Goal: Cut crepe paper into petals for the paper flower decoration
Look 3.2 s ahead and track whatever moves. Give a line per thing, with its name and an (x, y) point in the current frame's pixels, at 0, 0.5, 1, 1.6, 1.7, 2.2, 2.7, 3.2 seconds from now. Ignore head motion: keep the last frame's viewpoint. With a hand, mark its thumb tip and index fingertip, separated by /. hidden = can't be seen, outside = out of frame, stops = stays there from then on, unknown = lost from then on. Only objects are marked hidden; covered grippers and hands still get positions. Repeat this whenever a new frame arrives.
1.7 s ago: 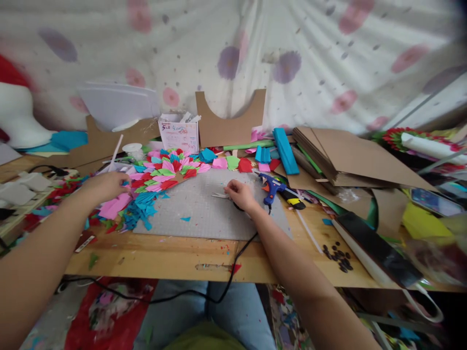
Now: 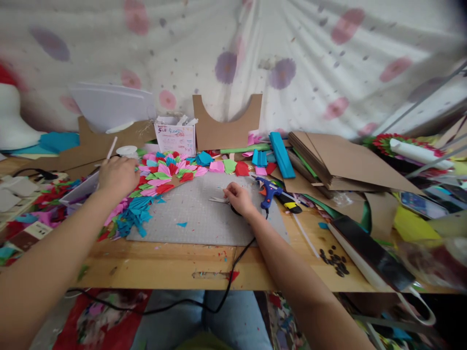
left hand: (141, 170)/(135, 169) (219, 185)/(222, 185) (214, 183)/(210, 184) (212, 182)/(207, 184) (209, 181)/(206, 183) (193, 170)/(191, 184) (197, 175)/(197, 177) (201, 177)/(199, 178)
right hand: (224, 190)/(227, 195) (220, 189)/(215, 191) (217, 187)/(212, 186) (264, 172)/(261, 171) (284, 168)/(283, 169) (308, 168)/(311, 166) (305, 172)/(306, 169) (282, 167)/(285, 167)

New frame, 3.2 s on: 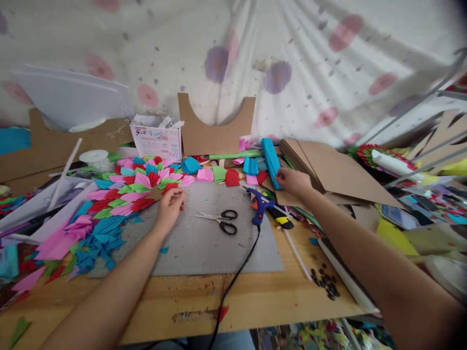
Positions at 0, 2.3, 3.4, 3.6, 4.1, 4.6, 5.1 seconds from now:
folded green crepe paper strip: hidden (301, 170) (189, 183) (213, 197) (203, 197) (208, 199) (207, 203)
left hand: (187, 193)/(185, 193) (185, 201)/(185, 195) (199, 205)/(198, 201) (208, 219)/(208, 212) (209, 223)/(210, 218) (202, 225)/(207, 222) (209, 216)/(212, 217)
right hand: (275, 178)/(277, 178) (319, 162)/(319, 167) (201, 209)/(205, 210) (207, 208)/(207, 202) (198, 215)/(196, 207) (199, 217)/(198, 211) (205, 209)/(208, 206)

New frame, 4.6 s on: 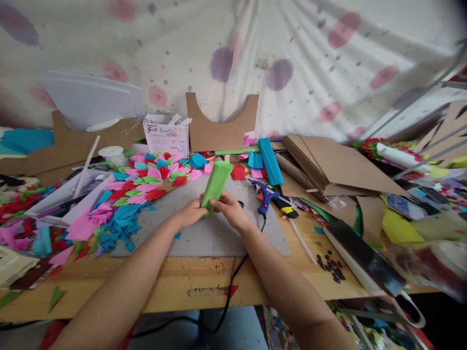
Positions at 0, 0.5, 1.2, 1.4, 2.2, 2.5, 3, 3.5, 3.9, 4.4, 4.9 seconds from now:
folded green crepe paper strip: (216, 187) (215, 191) (214, 193) (214, 194) (213, 204) (213, 205) (211, 207) (212, 206) (212, 206) (209, 195) (218, 193)
left hand: (211, 212)/(215, 209) (218, 203)/(220, 205) (214, 207)/(222, 208) (213, 208)/(221, 209) (216, 219)/(222, 228) (215, 222)/(221, 230) (212, 224)/(219, 232) (213, 224)/(220, 231) (213, 222)/(219, 230) (213, 210)/(222, 211) (215, 208)/(221, 209)
right hand: (209, 201)/(208, 198) (214, 195)/(216, 194) (218, 198)/(200, 199) (217, 199)/(200, 200) (228, 194)/(208, 192) (227, 192)/(209, 190) (224, 195)/(208, 192) (223, 196)/(208, 192) (222, 197)/(208, 191) (221, 194)/(215, 184) (218, 195)/(218, 189)

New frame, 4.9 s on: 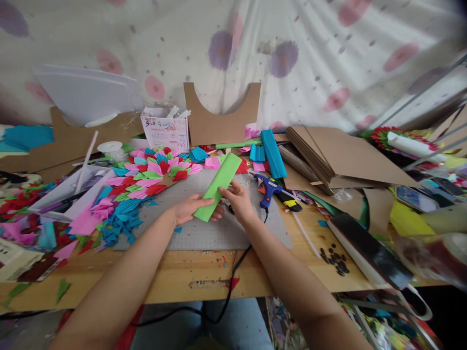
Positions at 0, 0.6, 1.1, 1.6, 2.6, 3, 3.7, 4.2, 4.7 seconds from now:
black-handled scissors: (230, 206) (230, 203) (229, 204) (232, 197) (244, 195) (244, 195) (236, 196) stops
folded green crepe paper strip: (218, 187) (203, 173) (203, 172) (208, 177) (223, 189) (220, 192) (208, 192) (195, 183) (189, 179)
left hand: (216, 202)/(222, 203) (203, 188)/(210, 188) (197, 178)/(210, 185) (210, 191)/(206, 186) (213, 200)/(212, 194) (218, 199)/(218, 200) (215, 200)/(219, 203) (200, 189)/(206, 190) (196, 184)/(201, 185)
right hand: (218, 189)/(218, 183) (236, 207)/(236, 200) (237, 209)/(236, 201) (231, 189)/(232, 184) (211, 197)/(215, 193) (214, 193)/(219, 191) (222, 193)/(221, 194) (239, 203)/(241, 196) (241, 202)/(242, 198)

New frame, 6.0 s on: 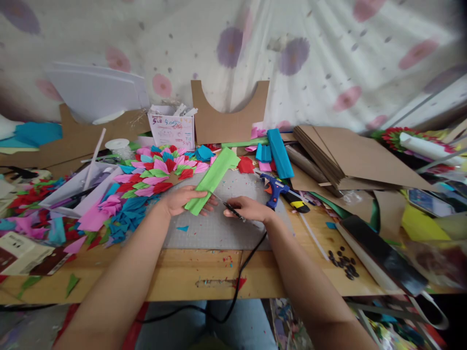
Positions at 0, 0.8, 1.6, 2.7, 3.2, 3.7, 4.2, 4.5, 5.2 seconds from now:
folded green crepe paper strip: (209, 182) (210, 185) (197, 172) (210, 183) (207, 183) (211, 185) (206, 183) (212, 178) (211, 180)
left hand: (209, 194)/(214, 197) (207, 198)/(213, 201) (199, 186)/(205, 187) (208, 197)/(213, 200) (206, 195)/(211, 198) (209, 198)/(213, 202) (206, 196)/(210, 200) stops

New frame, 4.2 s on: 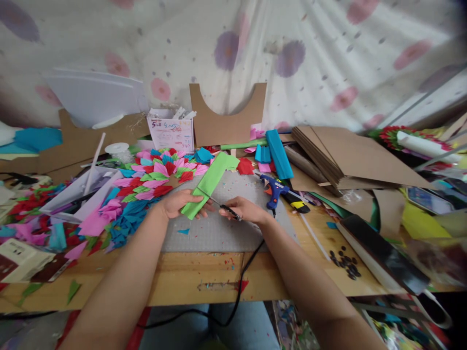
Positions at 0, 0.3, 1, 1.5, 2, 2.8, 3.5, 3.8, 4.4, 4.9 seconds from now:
folded green crepe paper strip: (206, 186) (212, 181) (211, 183) (217, 186) (209, 183) (211, 186) (212, 186) (211, 186) (212, 187) (207, 194)

